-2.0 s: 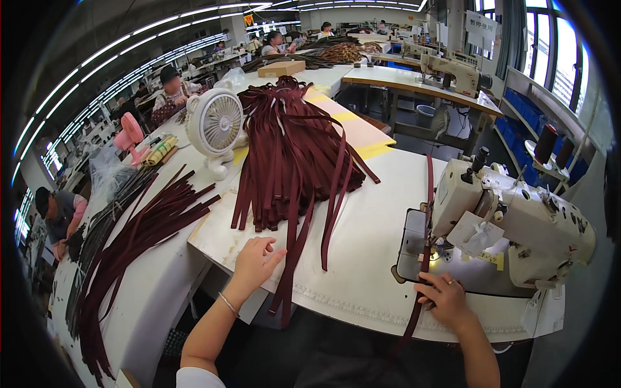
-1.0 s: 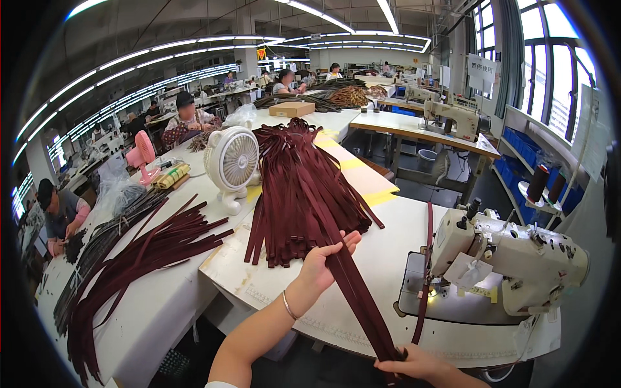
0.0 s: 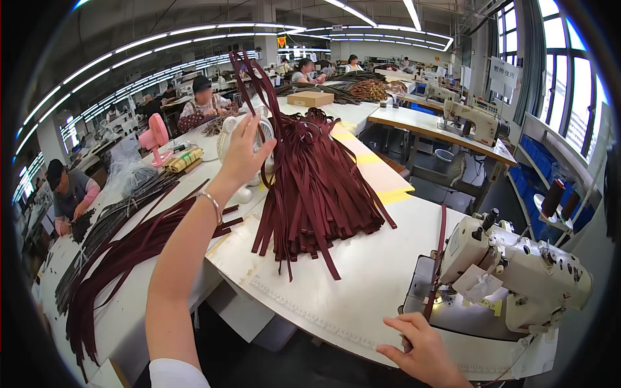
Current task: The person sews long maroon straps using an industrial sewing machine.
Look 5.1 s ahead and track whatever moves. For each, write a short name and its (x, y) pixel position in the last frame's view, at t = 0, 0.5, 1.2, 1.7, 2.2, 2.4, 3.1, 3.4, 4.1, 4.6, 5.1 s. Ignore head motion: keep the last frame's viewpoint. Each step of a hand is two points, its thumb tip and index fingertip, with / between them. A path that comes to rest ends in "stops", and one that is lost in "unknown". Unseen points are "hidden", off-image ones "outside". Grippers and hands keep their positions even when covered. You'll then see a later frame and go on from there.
long maroon strap: (433, 289) (433, 289) (438, 313) (435, 309) (436, 309) (437, 309) (441, 301) (438, 297) (439, 290) (453, 219) (450, 218)
long maroon strap: hidden (292, 251) (291, 278) (243, 299) (362, 349) (352, 356) (378, 334) (388, 336) stops
thread snips: (407, 344) (472, 370) (417, 348) (424, 349) (423, 348) (417, 349) (417, 351) (417, 352) (417, 352) (430, 366) hidden
left hand: (275, 141)/(258, 114) (278, 271)/(285, 269) (302, 320)/(307, 317) outside (356, 357)/(371, 356) (344, 369)/(357, 358) (398, 312)/(414, 305) (417, 311)/(424, 301) (413, 308)/(426, 303) (410, 303)/(427, 298) (418, 294)/(425, 284)
right hand: (391, 346)/(400, 321) (461, 367)/(458, 361) (413, 339)/(414, 333) (418, 340)/(416, 335) (420, 339)/(419, 334) (413, 340)/(414, 335) (414, 342)/(415, 337) (413, 344)/(415, 337) (414, 343)/(417, 336) (438, 360)/(436, 346) (569, 311)/(572, 300)

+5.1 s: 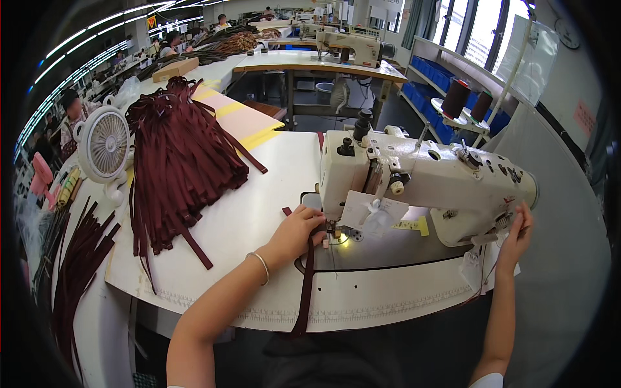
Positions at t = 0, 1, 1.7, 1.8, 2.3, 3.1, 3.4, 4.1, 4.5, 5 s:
long maroon strap: (321, 142) (323, 138) (324, 137) (317, 142) (299, 155) (312, 158) stops
long maroon strap: (307, 291) (309, 287) (310, 286) (307, 284) (298, 277) (294, 301) (327, 304) (328, 298) stops
left hand: (320, 237)/(325, 224) (324, 232)/(326, 223) (325, 231)/(328, 222) (325, 232)/(329, 220) (307, 208)/(313, 194) (293, 230)/(293, 207) (328, 256)/(327, 237) (335, 254)/(330, 236) (334, 255)/(330, 238) (326, 255)/(330, 237)
right hand: (517, 215)/(517, 204) (539, 182)/(540, 184) (538, 202)/(533, 201) (536, 202)/(530, 201) (535, 182)/(532, 189) (534, 205)/(525, 205) (536, 198)/(527, 199) (536, 201)/(528, 205) (536, 200)/(529, 203) (533, 207)/(524, 205)

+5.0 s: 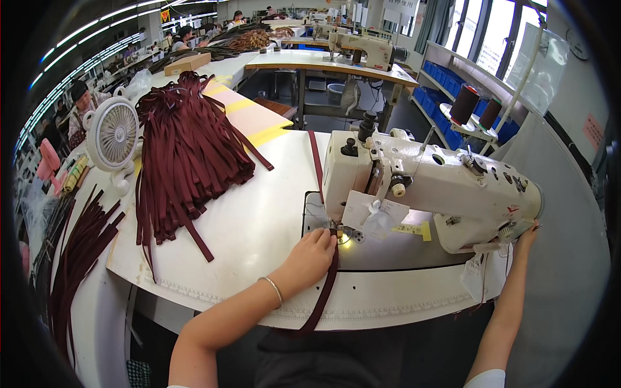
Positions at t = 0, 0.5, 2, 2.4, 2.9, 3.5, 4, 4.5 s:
long maroon strap: (316, 159) (316, 159) (316, 159) (325, 150) (332, 142) (287, 164) (190, 124) (61, 298)
long maroon strap: (326, 293) (326, 294) (333, 296) (342, 280) (329, 291) (329, 291) (311, 294) (333, 290)
thread snips: hidden hidden hidden (389, 288) (396, 284) (322, 249) (336, 295) hidden
left hand: (326, 255)/(331, 237) (321, 256)/(333, 236) (316, 257)/(329, 245) (316, 253)/(332, 243) (331, 182)/(330, 180) (297, 212)/(295, 208) (130, 159)/(129, 152) unknown
right hand: (535, 217)/(527, 215) (544, 195)/(543, 197) (486, 243)/(478, 242) (385, 283)/(382, 278) (387, 279)/(384, 270) (322, 234)/(311, 243) (332, 301)/(322, 304) (342, 334)/(334, 335)

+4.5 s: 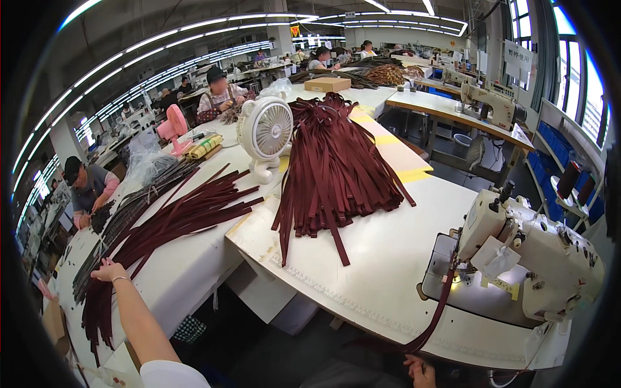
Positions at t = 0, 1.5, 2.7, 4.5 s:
long maroon strap: (437, 315) (451, 323) (452, 323) (459, 315)
left hand: (93, 264)/(100, 259) (426, 286)/(441, 282) (426, 285)/(441, 281) (419, 283)/(434, 281)
right hand: (414, 362)/(405, 363) outside/(381, 387) outside outside

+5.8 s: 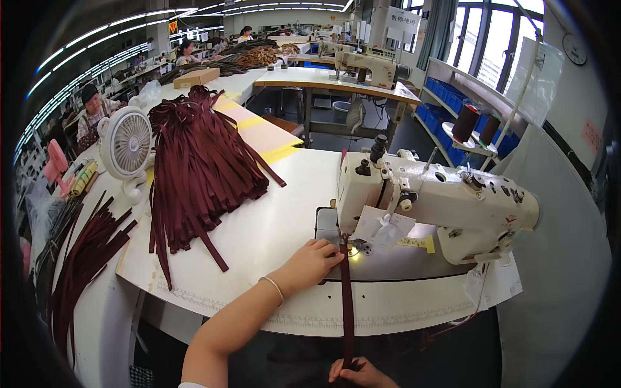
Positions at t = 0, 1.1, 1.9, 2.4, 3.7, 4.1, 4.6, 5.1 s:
long maroon strap: (347, 301) (346, 290) (345, 276) (345, 265) (344, 247) (344, 242) stops
thread snips: (355, 366) (353, 353) (362, 318) (360, 306) (356, 278) (377, 295) hidden hidden
left hand: (328, 267)/(343, 257) (327, 267)/(343, 258) (326, 268)/(342, 256) (326, 268)/(343, 256) (330, 266)/(341, 256) (332, 259)/(341, 249) (337, 236)/(342, 234) (338, 236)/(342, 233)
right hand: (339, 374)/(334, 378) (341, 357)/(329, 356) (369, 314)/(356, 294) (370, 298)/(353, 282) (365, 272)/(348, 262) (385, 287)/(372, 272) (546, 200)/(549, 197) (540, 229)/(534, 228)

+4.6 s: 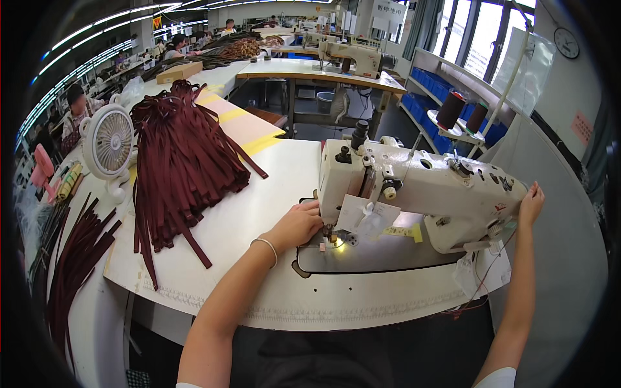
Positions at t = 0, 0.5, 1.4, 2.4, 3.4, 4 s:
long maroon strap: (326, 228) (329, 229) (273, 181) (279, 178) stops
left hand: (319, 227)/(325, 224) (321, 227)/(324, 224) (313, 243)/(316, 237) (316, 246)/(327, 244) (309, 242)/(325, 238) (306, 243)/(322, 238)
right hand: (534, 187)/(537, 184) (528, 216)/(522, 215) (529, 204)/(524, 207) (534, 208)/(526, 210) (533, 189)/(531, 193) (532, 192)/(530, 195)

